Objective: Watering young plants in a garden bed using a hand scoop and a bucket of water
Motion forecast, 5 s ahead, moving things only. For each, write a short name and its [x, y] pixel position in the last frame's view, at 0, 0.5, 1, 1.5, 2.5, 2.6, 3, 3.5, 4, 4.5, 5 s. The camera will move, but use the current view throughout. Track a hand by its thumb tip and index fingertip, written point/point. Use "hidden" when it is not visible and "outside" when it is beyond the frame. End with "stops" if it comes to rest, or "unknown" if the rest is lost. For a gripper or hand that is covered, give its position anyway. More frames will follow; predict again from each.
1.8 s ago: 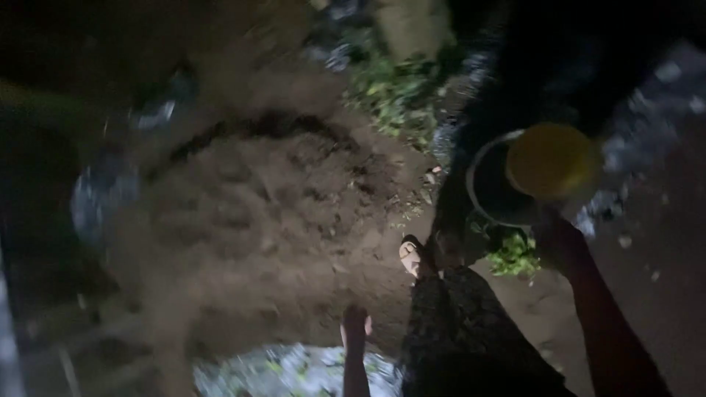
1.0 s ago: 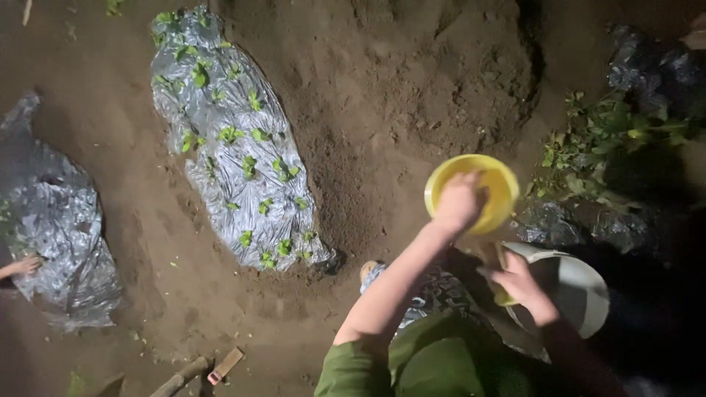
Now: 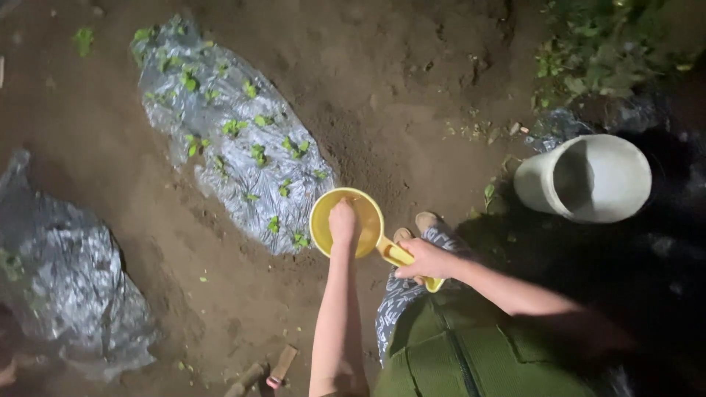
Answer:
yellow plastic water scoop: [360, 230] [383, 221] [362, 236] [309, 277] [363, 287] [362, 288] [324, 286] [285, 287] [341, 282] [331, 281] [289, 280]
left hand: [345, 206]/[350, 209] [364, 192]/[371, 194] [337, 219]/[345, 222] [305, 252]/[313, 255] [159, 156]/[158, 142] [177, 164]/[171, 146] [317, 258]/[326, 246] [266, 242]/[264, 251] [202, 179]/[203, 161] [272, 244]/[282, 226] [285, 250]/[285, 254]
right hand: [396, 278]/[402, 263] [429, 262]/[431, 248] [411, 273]/[412, 259] [333, 325]/[341, 314] [354, 349]/[359, 331] [353, 348]/[357, 330] [318, 345]/[325, 341] [288, 345]/[298, 337] [331, 345]/[337, 340] [322, 341]/[328, 340] [287, 342]/[297, 335]

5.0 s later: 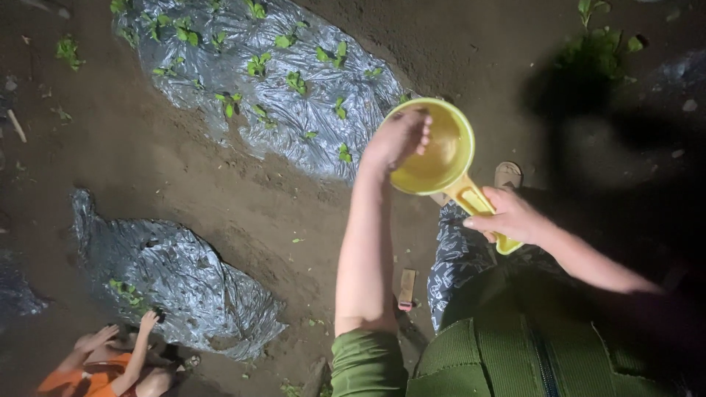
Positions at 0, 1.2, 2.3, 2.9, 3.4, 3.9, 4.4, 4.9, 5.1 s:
yellow plastic water scoop: [437, 160] [478, 155] [433, 169] [315, 233] [310, 247] [301, 236] [297, 241] [317, 248] [297, 243]
left hand: [429, 115]/[431, 121] [492, 121]/[492, 109] [423, 137]/[426, 143] [312, 200]/[317, 198] [323, 213]/[324, 212] [311, 199]/[321, 206] [189, 107]/[203, 117] [155, 88]/[164, 72] [210, 182]/[231, 159]
right hand: [468, 225]/[474, 215] [501, 223]/[505, 216] [464, 228]/[469, 218] [330, 288]/[335, 281] [326, 303]/[333, 296] [295, 288]/[300, 286] [272, 293]/[280, 277] [289, 298]/[297, 285] [271, 294]/[279, 277]

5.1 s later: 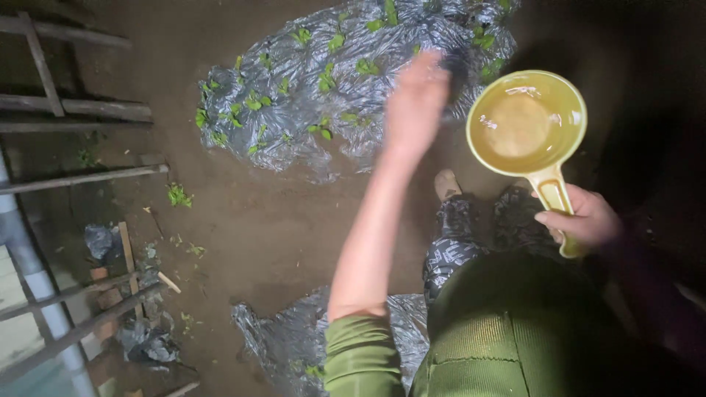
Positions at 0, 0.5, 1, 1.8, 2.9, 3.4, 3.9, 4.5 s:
yellow plastic water scoop: [529, 141] [503, 144] [544, 140] [516, 134] [531, 142] [486, 140] [494, 138] [506, 137]
left hand: [438, 76]/[437, 51] [505, 107]/[504, 119] [417, 44]/[421, 45] [527, 105]/[505, 105] [295, 75]/[283, 60] [479, 112]/[480, 123] [356, 91]/[367, 96] [324, 81]/[320, 60]
right hand: [539, 218]/[532, 196] [513, 220]/[521, 215] [540, 222]/[540, 202] [520, 213]/[531, 212] [539, 221]/[535, 202] [504, 217]/[518, 217] [515, 216]/[511, 196] [521, 213]/[516, 193]

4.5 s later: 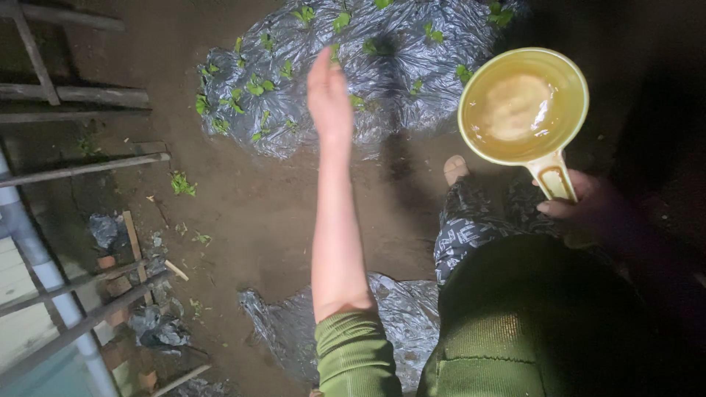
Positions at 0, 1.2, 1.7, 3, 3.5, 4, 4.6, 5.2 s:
yellow plastic water scoop: [527, 126] [553, 127] [535, 117] [568, 113] [556, 118] [618, 123] [640, 122] [623, 131]
left hand: [335, 69]/[330, 45] outside [489, 22]/[501, 12] outside [579, 90]/[557, 102] outside outside [681, 102]/[668, 107]
right hand: [542, 207]/[536, 185] [564, 208]/[559, 192] [544, 194]/[545, 175] [559, 197]/[558, 177] [554, 202]/[558, 196] [596, 209]/[597, 187] [611, 208]/[611, 185] [600, 214]/[603, 191]

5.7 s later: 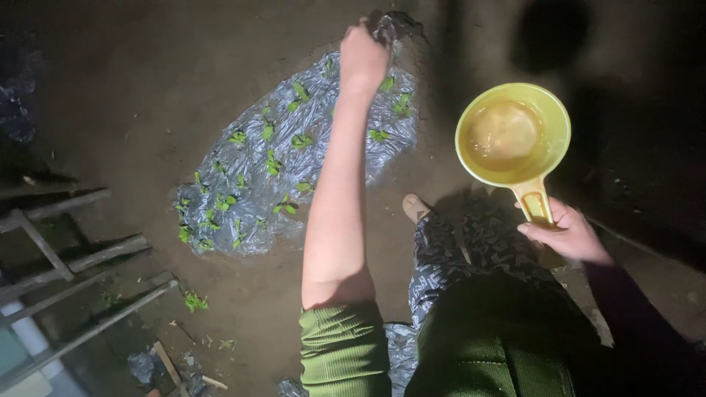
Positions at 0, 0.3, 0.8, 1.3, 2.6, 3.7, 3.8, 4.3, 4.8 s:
yellow plastic water scoop: [515, 151] [510, 150] [479, 160] [496, 157] [513, 152] [496, 158] [504, 154] [517, 153] [475, 160]
left hand: [381, 36]/[381, 29] [437, 78]/[450, 69] [484, 142]/[494, 148] [375, 118]/[379, 104] [348, 99]/[345, 87] [459, 103]/[445, 87] [417, 84]/[425, 93] [349, 54]/[330, 36] [453, 140]/[470, 153]
right hand: [521, 229]/[518, 206] [517, 226]/[513, 204] [498, 235]/[491, 213] [509, 234]/[502, 212] [522, 230]/[514, 208] [512, 236]/[506, 214] [516, 233]/[509, 211] [524, 232]/[518, 210] [498, 236]/[489, 215]

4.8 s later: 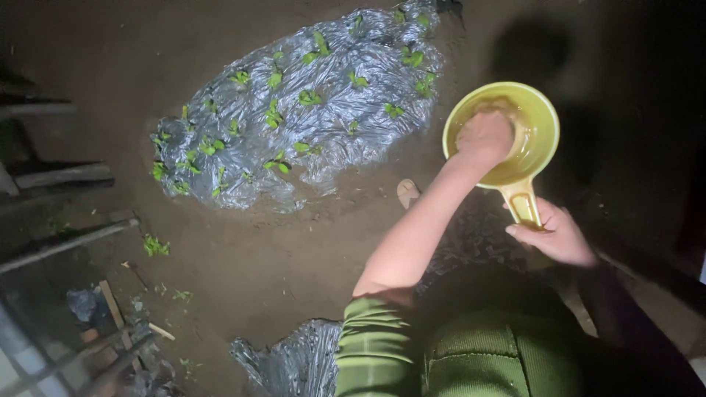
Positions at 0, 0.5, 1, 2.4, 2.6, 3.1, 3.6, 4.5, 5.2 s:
yellow plastic water scoop: [504, 151] [492, 155] [483, 148] [533, 150] [534, 155] [446, 187] [305, 236] [312, 209] [317, 211]
left hand: [491, 125]/[501, 143] [413, 99]/[409, 83] [219, 102]/[196, 84] [365, 337]/[362, 331] [366, 337]/[362, 331] [268, 313]/[265, 305] [235, 283]/[247, 266] [318, 224]/[330, 220] [319, 226]/[329, 223]
right hand: [509, 231]/[505, 209] [500, 232]/[494, 211] [493, 225]/[487, 203] [550, 223]/[542, 205] [546, 230]/[538, 210] [433, 251]/[435, 232] [309, 299]/[309, 284] [273, 242]/[291, 242] [281, 216]/[294, 209]

